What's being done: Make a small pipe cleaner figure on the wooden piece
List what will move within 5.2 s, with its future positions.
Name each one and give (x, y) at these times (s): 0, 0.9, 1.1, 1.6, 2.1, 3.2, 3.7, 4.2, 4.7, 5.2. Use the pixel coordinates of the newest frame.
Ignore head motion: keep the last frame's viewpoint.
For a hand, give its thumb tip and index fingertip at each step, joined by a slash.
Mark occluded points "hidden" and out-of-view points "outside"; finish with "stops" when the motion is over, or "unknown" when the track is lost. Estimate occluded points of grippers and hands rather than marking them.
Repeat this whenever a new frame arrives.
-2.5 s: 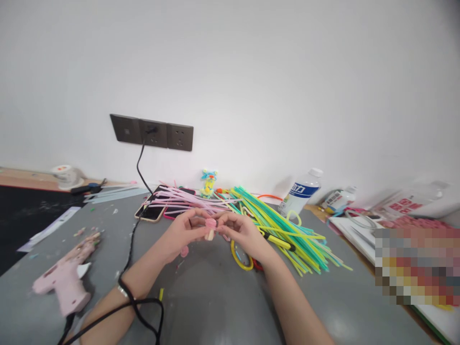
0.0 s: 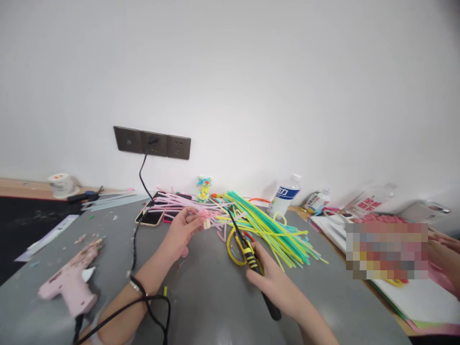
small wooden piece with pink pipe cleaner figure: (206, 219) (204, 217) (204, 218) (203, 218) (204, 219) (204, 221) (205, 220) (214, 224) stops
black and yellow pliers: (248, 253) (235, 254) (229, 252) (224, 250) (225, 251) (243, 228) (251, 225) stops
left hand: (206, 217)/(195, 215) (205, 216)/(195, 213) (206, 216)/(195, 213) (206, 217)/(196, 215) (206, 217)/(196, 215) (206, 215)/(201, 212) (215, 220)/(196, 225) (219, 231)/(211, 223) (212, 226)/(212, 224) (211, 227)/(211, 225)
right hand: (249, 267)/(243, 246) (236, 279)/(230, 244) (230, 277)/(226, 246) (226, 272)/(225, 248) (228, 273)/(226, 253) (242, 234)/(249, 220) (212, 221)/(207, 217) (216, 223)/(213, 221) stops

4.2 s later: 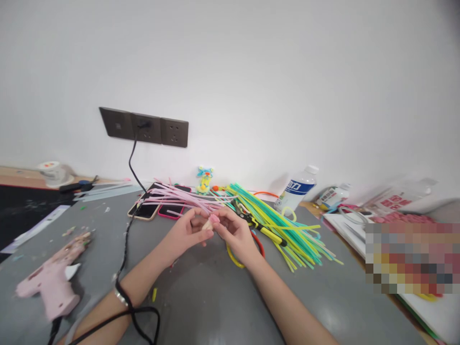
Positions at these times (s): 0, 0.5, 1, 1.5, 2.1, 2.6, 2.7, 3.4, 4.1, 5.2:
small wooden piece with pink pipe cleaner figure: (211, 222) (210, 219) (209, 220) (210, 219) (208, 219) (209, 222) (208, 224) (209, 227) (207, 226) (199, 220)
left hand: (216, 231)/(208, 221) (209, 223)/(209, 221) (208, 224)/(208, 222) (206, 223)/(213, 217) (204, 223)/(209, 218) (205, 226)/(211, 223) (205, 227)/(210, 225) (211, 231)/(212, 227) (211, 230)/(212, 228) (205, 223)/(205, 220)
right hand: (213, 222)/(210, 218) (214, 218)/(211, 215) (213, 219)/(210, 216) (213, 220)/(212, 216) (210, 224)/(213, 207) (211, 223)/(211, 218) (212, 222)/(211, 221) (219, 222)/(216, 227) (215, 222)/(214, 227) (133, 268)/(126, 256)

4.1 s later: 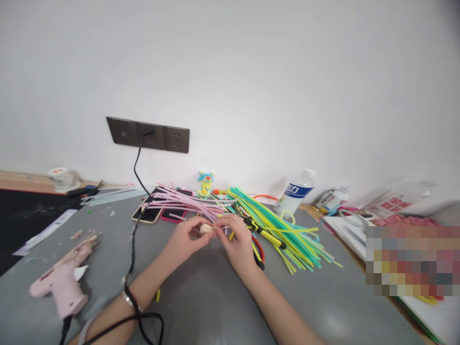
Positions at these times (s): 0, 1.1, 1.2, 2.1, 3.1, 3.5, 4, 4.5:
small wooden piece with pink pipe cleaner figure: (208, 229) (201, 223) (200, 224) (200, 218) (195, 214) stops
pink hot glue gun: (63, 276) (63, 276) (63, 276) (229, 199) (237, 230) stops
left hand: (212, 234)/(214, 232) (207, 227)/(206, 223) (207, 226)/(207, 223) (203, 220)/(204, 218) (195, 216)/(196, 210) stops
right hand: (216, 226)/(215, 230) (140, 269)/(134, 258) (45, 323)/(84, 275) (217, 223)/(204, 211) (231, 238)/(217, 240) stops

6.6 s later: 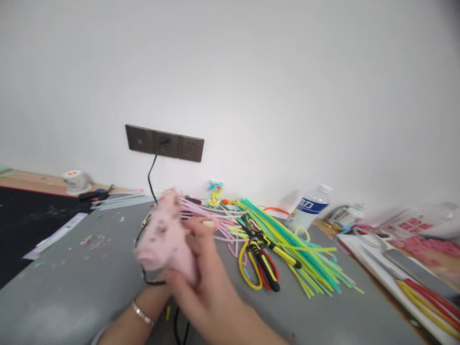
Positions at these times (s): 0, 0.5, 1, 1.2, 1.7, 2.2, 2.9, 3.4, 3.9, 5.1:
small wooden piece with pink pipe cleaner figure: hidden (209, 228) (210, 227) (213, 231) (223, 249) (220, 257) (219, 261) stops
black and yellow pliers: (261, 244) (261, 244) (261, 244) (261, 244) (268, 253) (261, 276) (257, 282) stops
pink hot glue gun: (165, 240) (122, 259) (71, 283) stops

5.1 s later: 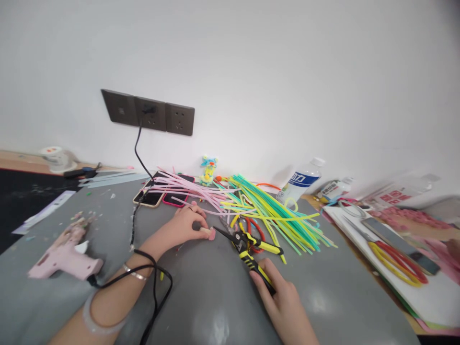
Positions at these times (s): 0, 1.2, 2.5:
right hand: (251, 272)/(253, 276) (251, 265)/(250, 265) (251, 266)/(252, 265)

